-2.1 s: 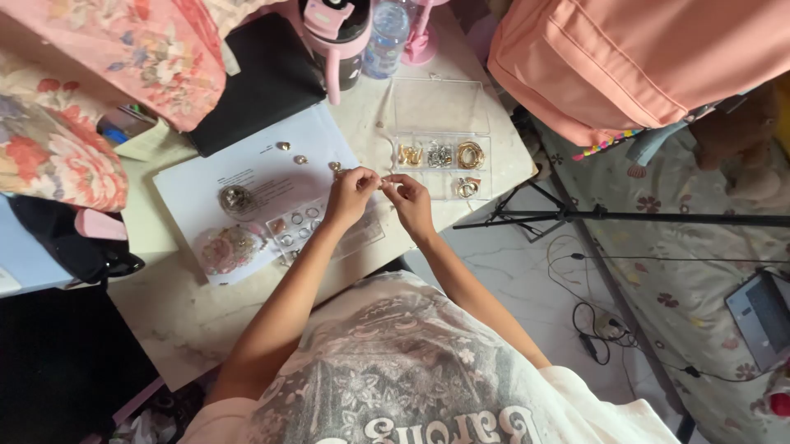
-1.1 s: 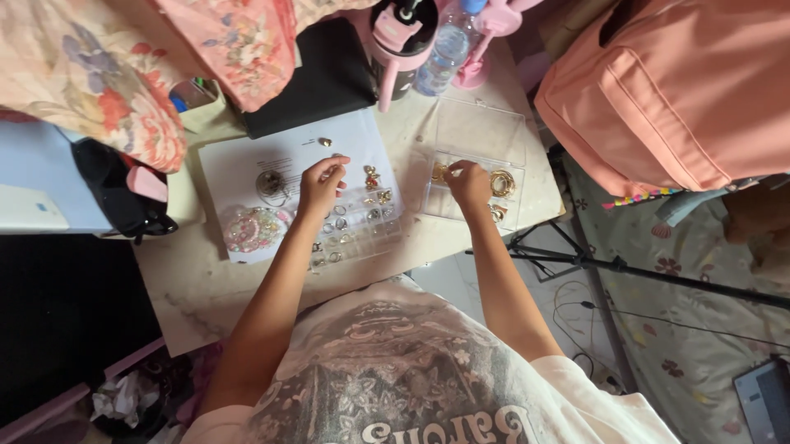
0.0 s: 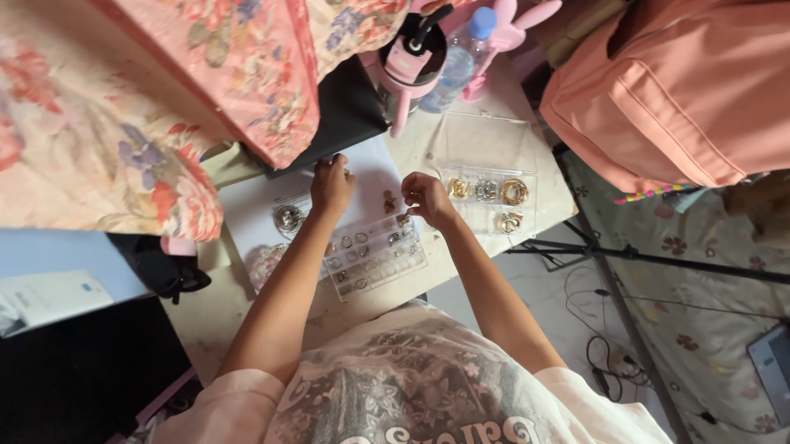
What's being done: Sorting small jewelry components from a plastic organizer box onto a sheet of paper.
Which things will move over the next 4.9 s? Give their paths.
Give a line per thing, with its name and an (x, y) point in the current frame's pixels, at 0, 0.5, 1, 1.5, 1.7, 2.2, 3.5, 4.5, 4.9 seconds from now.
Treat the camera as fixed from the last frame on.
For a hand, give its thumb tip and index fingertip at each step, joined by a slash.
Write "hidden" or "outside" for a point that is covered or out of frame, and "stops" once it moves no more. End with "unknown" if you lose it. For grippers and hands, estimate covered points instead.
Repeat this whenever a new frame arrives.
chunky gold earrings: (389, 201) (379, 198) (443, 202) (504, 206) (503, 207) hidden hidden hidden hidden
left hand: (351, 176)/(346, 164) (358, 179)/(355, 177) (348, 178)/(353, 171) (485, 199)/(487, 195) (502, 208)/(504, 202) (501, 197)/(500, 194) (338, 200)/(340, 192) (344, 200)/(346, 192) (358, 193)/(360, 186)
right hand: (412, 186)/(402, 188) (370, 207)/(386, 196) (367, 182)/(376, 187) (501, 215)/(510, 219) (498, 221)/(508, 212) (523, 204)/(521, 190) (396, 216)/(395, 209) (509, 210)/(507, 205) (524, 209)/(529, 206)

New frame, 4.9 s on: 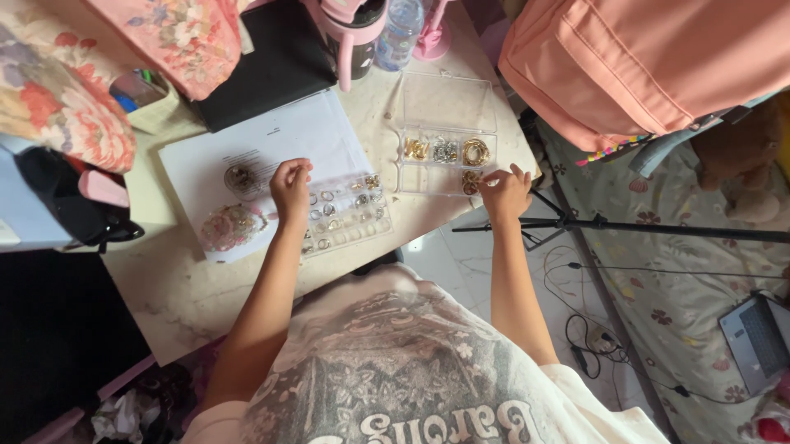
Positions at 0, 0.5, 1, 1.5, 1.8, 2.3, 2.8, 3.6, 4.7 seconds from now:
left hand: (307, 167)/(308, 159) (217, 183)/(215, 173) (226, 191)/(224, 175) (220, 180)/(217, 174) (220, 179)/(221, 171) (204, 166)/(206, 165) (205, 172)/(204, 170) (359, 155)/(354, 152) (432, 173)/(428, 160)
right hand: (478, 184)/(484, 181) (340, 173)/(337, 156) (248, 193)/(245, 177) (243, 181)/(246, 175) (248, 180)/(248, 174) (236, 199)/(234, 194) (235, 193)/(243, 191) (417, 154)/(415, 154) (467, 186)/(476, 165)

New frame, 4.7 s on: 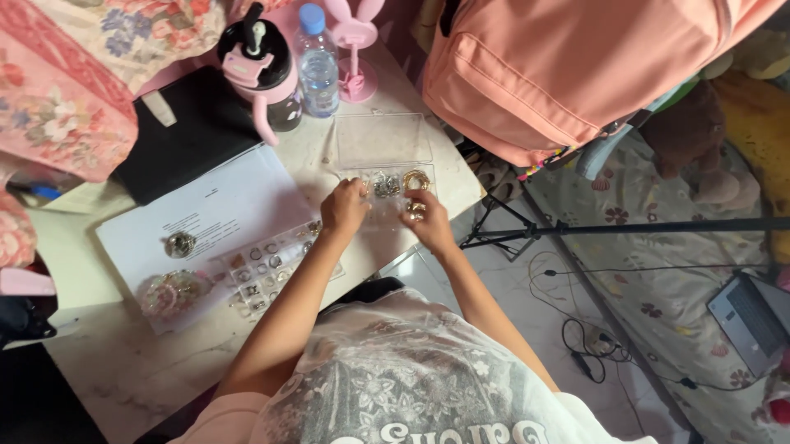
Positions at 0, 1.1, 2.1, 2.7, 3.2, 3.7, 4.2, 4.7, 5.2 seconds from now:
left hand: (368, 207)/(361, 195) (211, 231)/(205, 224) (387, 188)/(394, 184) (375, 186)/(379, 174) (315, 190)/(313, 181) (203, 240)/(175, 222) (213, 242)/(184, 217) (234, 228)/(204, 195) (351, 218)/(349, 179)
right hand: (399, 215)/(406, 194) (425, 203)/(421, 187) (407, 201)/(424, 187) (390, 202)/(395, 194) (399, 206)/(399, 206) (326, 196)/(335, 183) (314, 206)/(318, 190) (299, 216)/(300, 197) (366, 201)/(369, 193)

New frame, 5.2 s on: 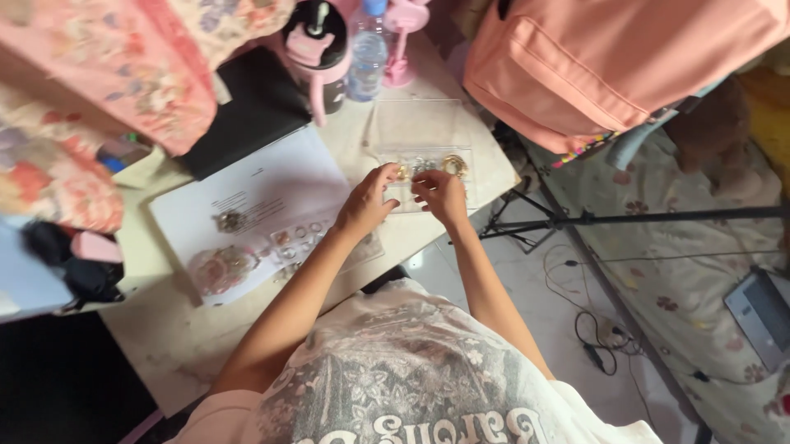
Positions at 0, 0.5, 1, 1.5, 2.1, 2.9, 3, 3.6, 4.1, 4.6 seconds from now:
small silver earring: hidden hidden hidden hidden hidden (359, 204) (377, 204) (390, 202) (400, 201) hidden
left hand: (396, 204)/(397, 165) (387, 202)/(387, 166) (321, 209)/(313, 178) (248, 238)/(225, 213) (231, 221)/(232, 219) (365, 207)/(364, 201) (376, 208)/(378, 202) (384, 204)/(383, 199) (365, 200)/(364, 195) (232, 199)/(231, 191)
right hand: (412, 187)/(414, 179) (438, 194)/(438, 194) (396, 185)/(390, 181) (304, 214)/(293, 204) (333, 208)/(327, 201) (359, 205)/(357, 194) (376, 207)/(375, 195) (432, 196)/(430, 189) (400, 204)/(396, 200) (358, 199)/(355, 197)

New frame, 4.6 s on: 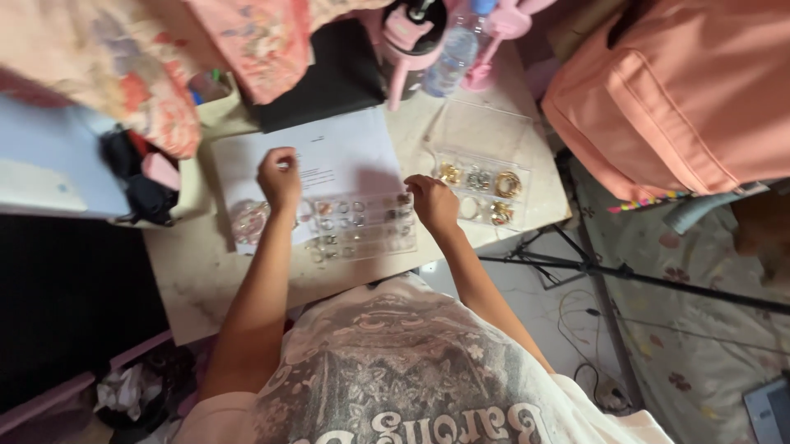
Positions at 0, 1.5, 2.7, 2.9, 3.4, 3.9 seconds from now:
left hand: (291, 155)/(292, 147) (437, 183)/(438, 178) (416, 178)/(426, 162) (317, 168)/(316, 153) (292, 193)/(279, 175) (358, 192)/(355, 164)
right hand: (409, 187)/(406, 184) (481, 212)/(477, 206) (474, 205)/(471, 197) (425, 187)/(424, 181) (393, 189)/(391, 182) (392, 185)/(396, 175)

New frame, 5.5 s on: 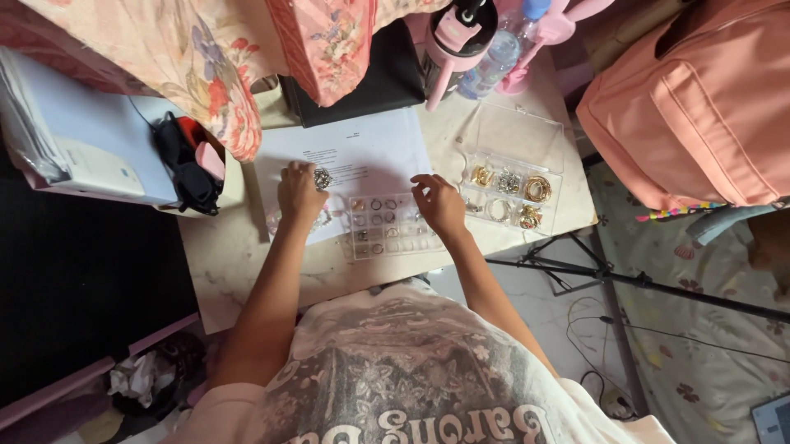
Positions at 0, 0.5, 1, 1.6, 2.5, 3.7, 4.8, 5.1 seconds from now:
round silver earring: hidden hidden hidden hidden (331, 181) (331, 181) (342, 181) (453, 183)
left hand: (324, 195)/(313, 170) (331, 181)/(319, 161) (471, 193)/(486, 169) (461, 195)/(471, 166) (333, 192)/(326, 176) (467, 198)/(481, 159) (347, 189)/(339, 173) (448, 193)/(449, 175)
right hand: (415, 191)/(411, 182) (433, 196)/(428, 186) (494, 185)/(492, 185) (513, 211)/(515, 209) (434, 185)/(434, 182) (512, 204)/(512, 201) (458, 190)/(459, 182) (460, 188)/(459, 183)

